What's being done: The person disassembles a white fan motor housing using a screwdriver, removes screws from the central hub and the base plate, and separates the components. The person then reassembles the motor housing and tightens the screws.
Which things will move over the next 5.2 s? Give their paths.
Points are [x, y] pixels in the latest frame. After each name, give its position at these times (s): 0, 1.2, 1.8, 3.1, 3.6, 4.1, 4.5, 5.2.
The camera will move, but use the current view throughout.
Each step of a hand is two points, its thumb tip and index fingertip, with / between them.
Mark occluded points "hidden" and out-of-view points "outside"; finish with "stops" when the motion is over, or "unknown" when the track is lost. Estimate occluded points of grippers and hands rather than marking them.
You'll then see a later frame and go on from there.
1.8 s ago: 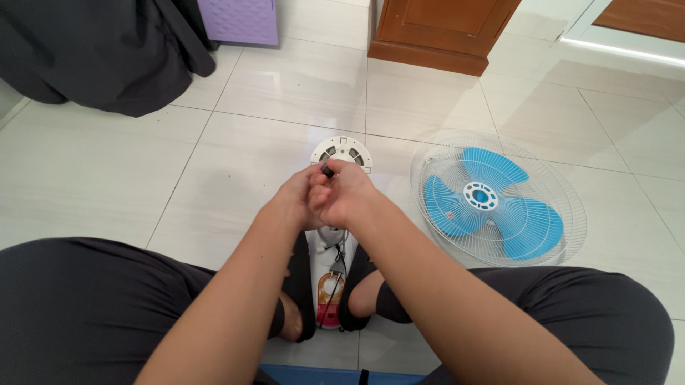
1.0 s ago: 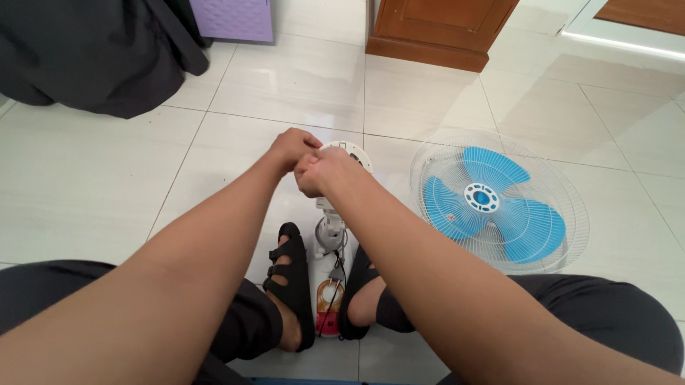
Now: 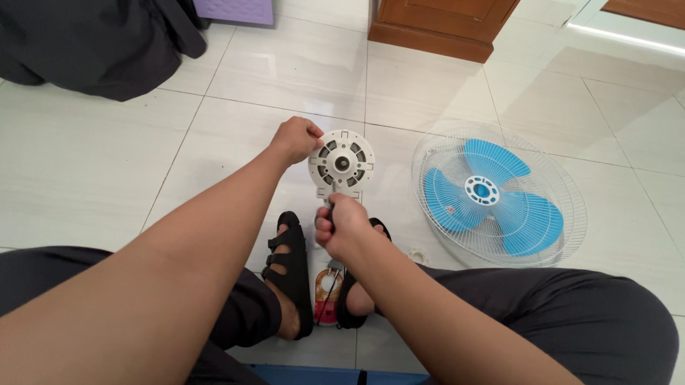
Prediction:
black-handled screwdriver: [332, 205] [351, 179] [352, 184] [359, 188] [353, 186] [358, 181] [362, 185] [382, 185]
left hand: [321, 144]/[320, 139] [330, 142]/[319, 142] [329, 143]/[318, 146] [332, 143]/[317, 144] [329, 142]/[312, 139] [329, 141]/[313, 141] [328, 143]/[313, 144] [326, 141]/[308, 132]
right hand: [334, 196]/[330, 202] [357, 191]/[360, 189] [363, 200]/[366, 198] [359, 188]/[367, 194] [353, 184]/[360, 192] [363, 193]/[369, 190] [352, 176]/[355, 188] [379, 183]/[373, 181]

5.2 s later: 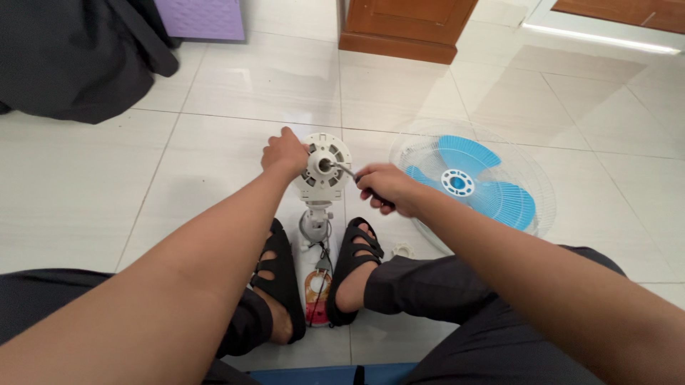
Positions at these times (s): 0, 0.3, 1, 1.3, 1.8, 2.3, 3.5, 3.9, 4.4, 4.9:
black-handled screwdriver: [364, 185] [359, 171] [353, 165] [363, 169] [359, 172] [348, 168] [362, 176] [354, 172] [353, 167] [359, 174]
right hand: [361, 183]/[355, 183] [365, 180]/[358, 175] [359, 165]/[367, 164] [361, 166]/[370, 170] [353, 164]/[358, 174] [359, 174]/[359, 175] [354, 175]/[363, 176] [358, 174]/[358, 179] [364, 170]/[364, 169] [360, 178]/[364, 175]

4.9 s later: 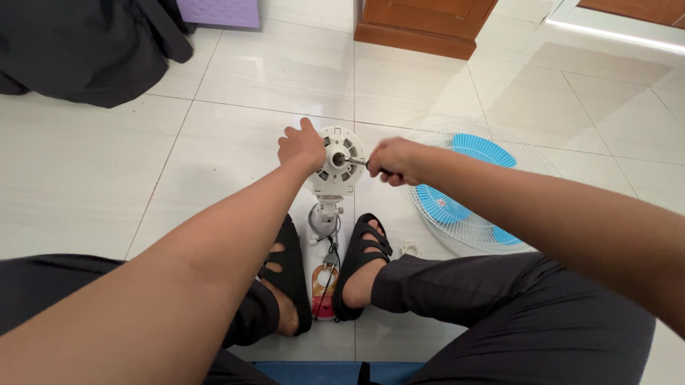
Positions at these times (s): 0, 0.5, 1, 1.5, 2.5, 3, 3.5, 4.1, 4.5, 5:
black-handled screwdriver: [371, 165] [373, 162] [370, 159] [368, 154] [372, 160] [365, 161] [360, 157] [358, 156] [368, 164] [356, 158]
right hand: [372, 169]/[376, 165] [364, 159]/[371, 164] [373, 158]/[380, 163] [377, 159]/[373, 155] [367, 155]/[365, 162] [365, 157]/[366, 161] [375, 163]/[366, 160] [374, 171]/[359, 160] [361, 155]/[353, 160] [370, 166]/[372, 172]

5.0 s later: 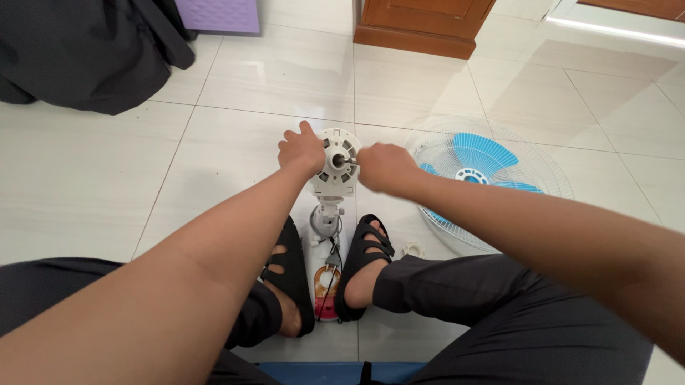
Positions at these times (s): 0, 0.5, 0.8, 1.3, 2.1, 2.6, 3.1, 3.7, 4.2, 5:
black-handled screwdriver: [358, 163] [376, 159] [357, 153] [351, 140] [352, 138] [350, 142] [361, 138] [350, 139] stops
left hand: [321, 143]/[304, 132] [322, 143]/[305, 134] [322, 145]/[304, 135] [322, 143]/[304, 133] [322, 145]/[305, 136] [321, 144]/[305, 136] [320, 141]/[303, 133] [321, 143]/[303, 136] [320, 144]/[304, 137] [385, 176]/[398, 183]
right hand: [372, 170]/[374, 176] [372, 153]/[367, 158] [361, 159]/[355, 156] [360, 146]/[362, 139] [362, 141]/[360, 136] [355, 151]/[364, 143] [357, 133]/[361, 141] [348, 137]/[364, 138] [355, 136]/[363, 131] [360, 122]/[372, 133]

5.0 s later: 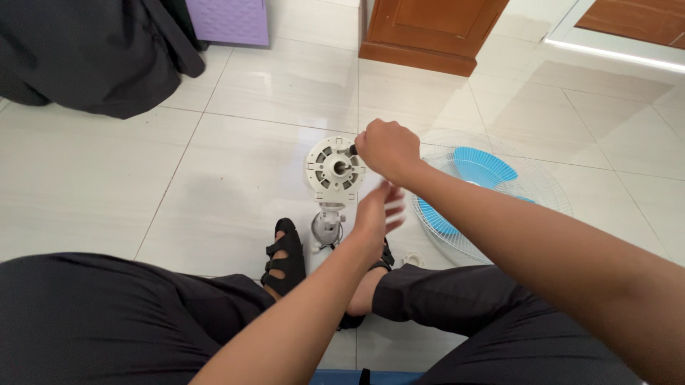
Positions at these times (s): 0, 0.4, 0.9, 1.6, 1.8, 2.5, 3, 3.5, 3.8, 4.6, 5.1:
left hand: [384, 188]/[396, 196] [365, 146]/[373, 149] [353, 145]/[370, 133] [347, 141]/[375, 146] [358, 158]/[376, 148] [362, 143]/[378, 138] [345, 143]/[372, 151] [341, 139]/[368, 142] [352, 150]/[365, 144] [358, 151]/[369, 155] [356, 151]/[372, 154]
right hand: [360, 136]/[372, 146] [356, 144]/[367, 141] [356, 141]/[372, 141] [363, 153]/[373, 152] [373, 139]/[385, 160] [366, 141]/[374, 168] [363, 151]/[372, 152] [355, 152]/[360, 139] [361, 137]/[371, 158] [363, 150]/[376, 162] [361, 145]/[374, 170]

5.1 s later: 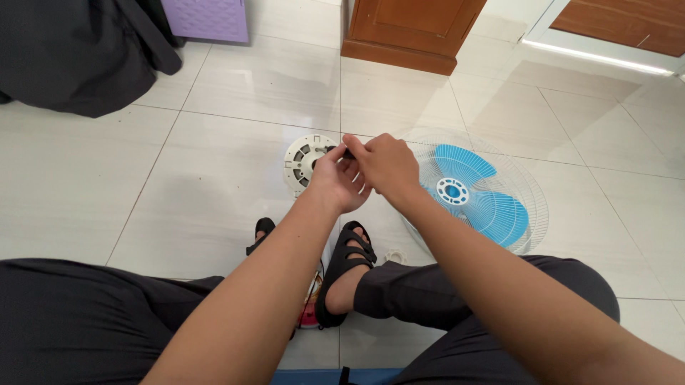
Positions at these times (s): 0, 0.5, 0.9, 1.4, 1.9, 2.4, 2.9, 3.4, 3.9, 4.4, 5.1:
left hand: [341, 146]/[357, 150] [326, 137]/[350, 139] [328, 138]/[353, 139] [344, 142]/[358, 144] [338, 149]/[353, 143] [333, 151]/[356, 142] [330, 154]/[357, 148] [331, 137]/[363, 142] [320, 140]/[357, 146] [334, 135]/[360, 144] [324, 155]/[354, 144]
right hand: [346, 141]/[359, 166] [339, 143]/[354, 157] [337, 142]/[351, 134] [351, 135]/[367, 157] [350, 134]/[362, 155] [345, 137]/[359, 159] [346, 137]/[356, 151] [347, 138]/[358, 134] [340, 140]/[353, 144] [346, 147]/[357, 143] [343, 141]/[357, 147]

